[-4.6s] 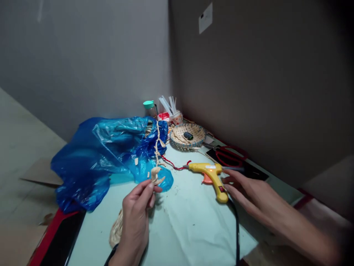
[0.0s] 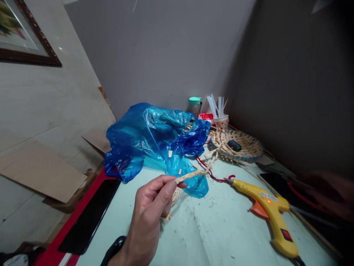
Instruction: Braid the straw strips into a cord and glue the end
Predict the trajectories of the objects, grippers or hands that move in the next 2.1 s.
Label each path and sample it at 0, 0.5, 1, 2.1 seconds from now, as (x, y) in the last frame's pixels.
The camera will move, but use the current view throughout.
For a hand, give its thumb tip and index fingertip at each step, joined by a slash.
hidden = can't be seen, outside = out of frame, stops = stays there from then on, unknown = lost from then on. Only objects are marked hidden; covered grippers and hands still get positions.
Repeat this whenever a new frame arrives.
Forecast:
braided straw cord: (191, 175) (198, 173) (197, 190) (191, 175)
left hand: (173, 180)/(179, 187) (178, 180)/(187, 187) (190, 201)/(195, 195) (183, 188)/(186, 186)

